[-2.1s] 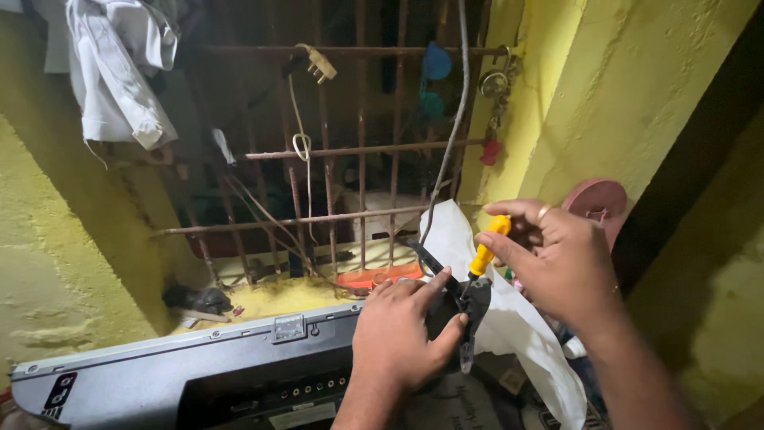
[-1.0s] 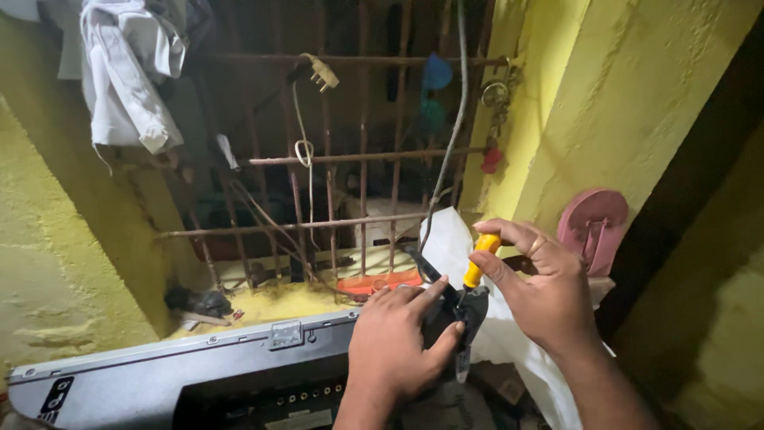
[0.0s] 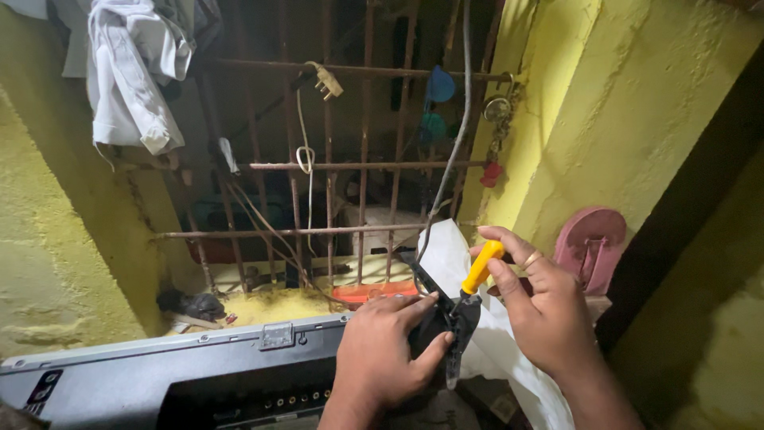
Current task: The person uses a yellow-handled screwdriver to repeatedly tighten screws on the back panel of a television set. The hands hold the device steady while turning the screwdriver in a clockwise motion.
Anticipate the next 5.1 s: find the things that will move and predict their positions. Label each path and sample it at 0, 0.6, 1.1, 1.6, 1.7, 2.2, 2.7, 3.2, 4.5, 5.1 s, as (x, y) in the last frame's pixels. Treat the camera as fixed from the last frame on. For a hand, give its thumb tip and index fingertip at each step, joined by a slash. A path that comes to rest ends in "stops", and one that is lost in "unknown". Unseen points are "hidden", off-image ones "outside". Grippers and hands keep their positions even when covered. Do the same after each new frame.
left hand: (445, 341)/(429, 299) (448, 341)/(434, 302) (447, 338)/(436, 300) (433, 357)/(438, 299) (431, 361)/(435, 297) (430, 369)/(443, 307) stops
right hand: (493, 263)/(484, 230) (491, 261)/(488, 226) (474, 262)/(478, 239) (489, 257)/(486, 227) (489, 259)/(492, 222) (499, 258)/(491, 229) (491, 264)/(495, 237) (485, 258)/(487, 237) (475, 254)/(481, 237) (482, 251)/(485, 235)

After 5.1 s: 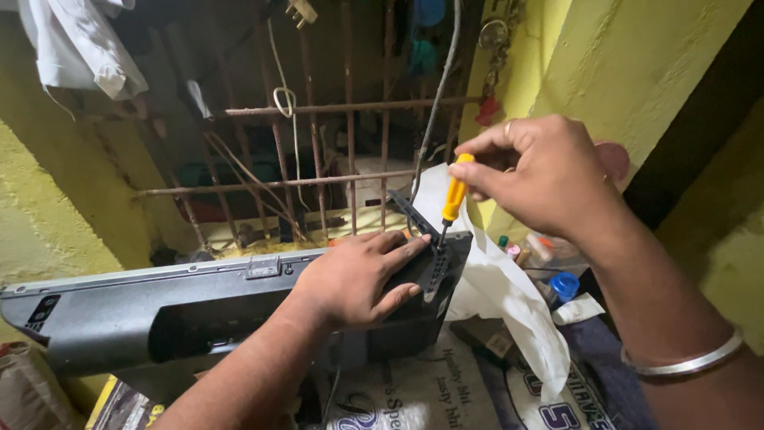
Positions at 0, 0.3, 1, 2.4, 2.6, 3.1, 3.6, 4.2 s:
right hand: (462, 170)/(466, 154) (451, 169)/(451, 150) (434, 175)/(466, 178) (444, 169)/(434, 171) (435, 173)/(447, 182) (451, 177)/(452, 149) (449, 174)/(452, 161) (447, 162)/(452, 163)

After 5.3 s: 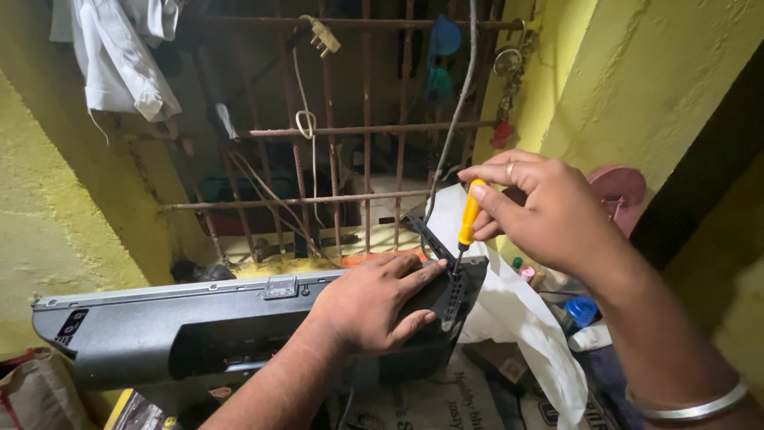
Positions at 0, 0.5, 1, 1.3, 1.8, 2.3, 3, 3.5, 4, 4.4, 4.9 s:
right hand: (473, 189)/(459, 178) (468, 192)/(464, 181) (466, 194)/(466, 168) (476, 192)/(470, 175) (475, 192)/(463, 177) (467, 203)/(490, 201) (467, 197)/(478, 189) (479, 190)/(473, 175) (467, 201)/(468, 195) (468, 196)/(474, 194) (466, 186)/(458, 178)

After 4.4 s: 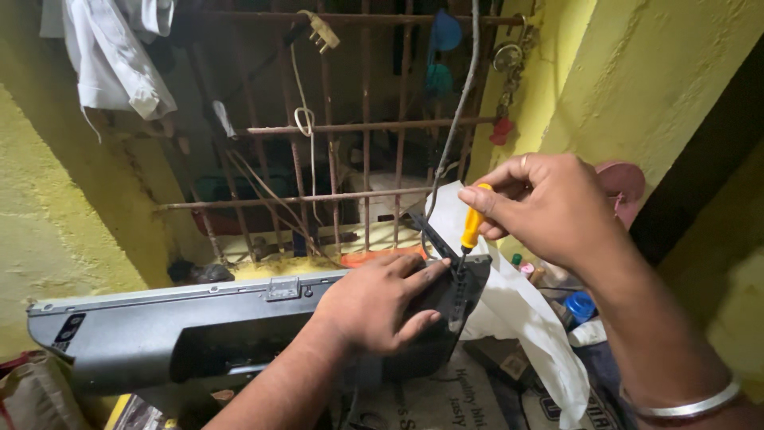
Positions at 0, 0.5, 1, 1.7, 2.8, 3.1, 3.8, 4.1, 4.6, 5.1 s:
right hand: (469, 196)/(474, 193) (468, 186)/(459, 178) (463, 190)/(461, 179) (476, 197)/(472, 181) (481, 190)/(467, 175) (475, 193)/(474, 182) (479, 199)/(473, 180) (473, 195)/(480, 175) (483, 196)/(484, 184) (475, 197)/(484, 193)

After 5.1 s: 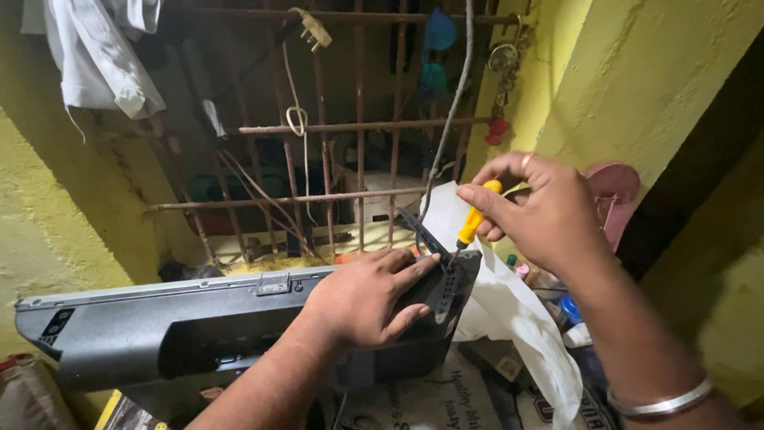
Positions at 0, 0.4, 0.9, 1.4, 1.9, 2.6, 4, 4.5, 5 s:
yellow-handled screwdriver: (472, 223) (461, 220) (462, 221) (403, 285) hidden hidden outside (509, 362) (532, 217)
right hand: (470, 193)/(479, 189) (470, 183)/(457, 174) (456, 191)/(452, 177) (439, 260)/(431, 239) (451, 271)/(446, 262) (465, 280)/(477, 282) outside (497, 361)/(503, 339) (541, 202)/(555, 169)

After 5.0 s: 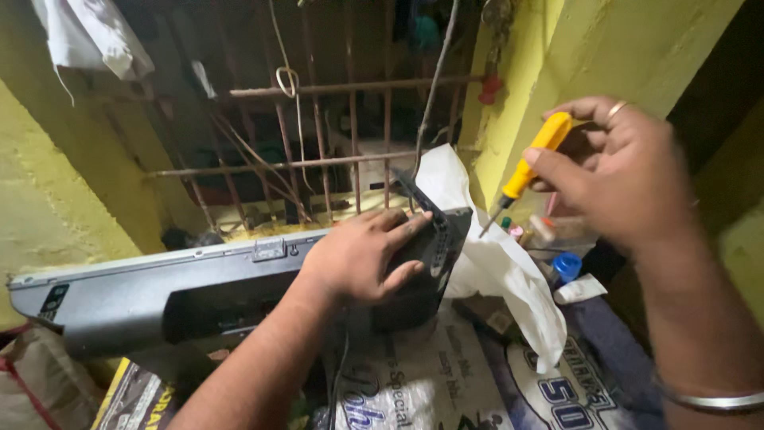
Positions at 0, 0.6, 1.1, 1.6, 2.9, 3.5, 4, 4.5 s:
yellow-handled screwdriver: (525, 171) (473, 167) (462, 165) (456, 168) (450, 171) (450, 177) (450, 172) (453, 171)
right hand: (535, 154)/(550, 119) (476, 164)/(481, 125) (463, 161)/(467, 121) (461, 163)/(457, 115) (453, 137)/(449, 116) (440, 145)/(457, 127) (455, 140)/(449, 124) (442, 145)/(451, 125)

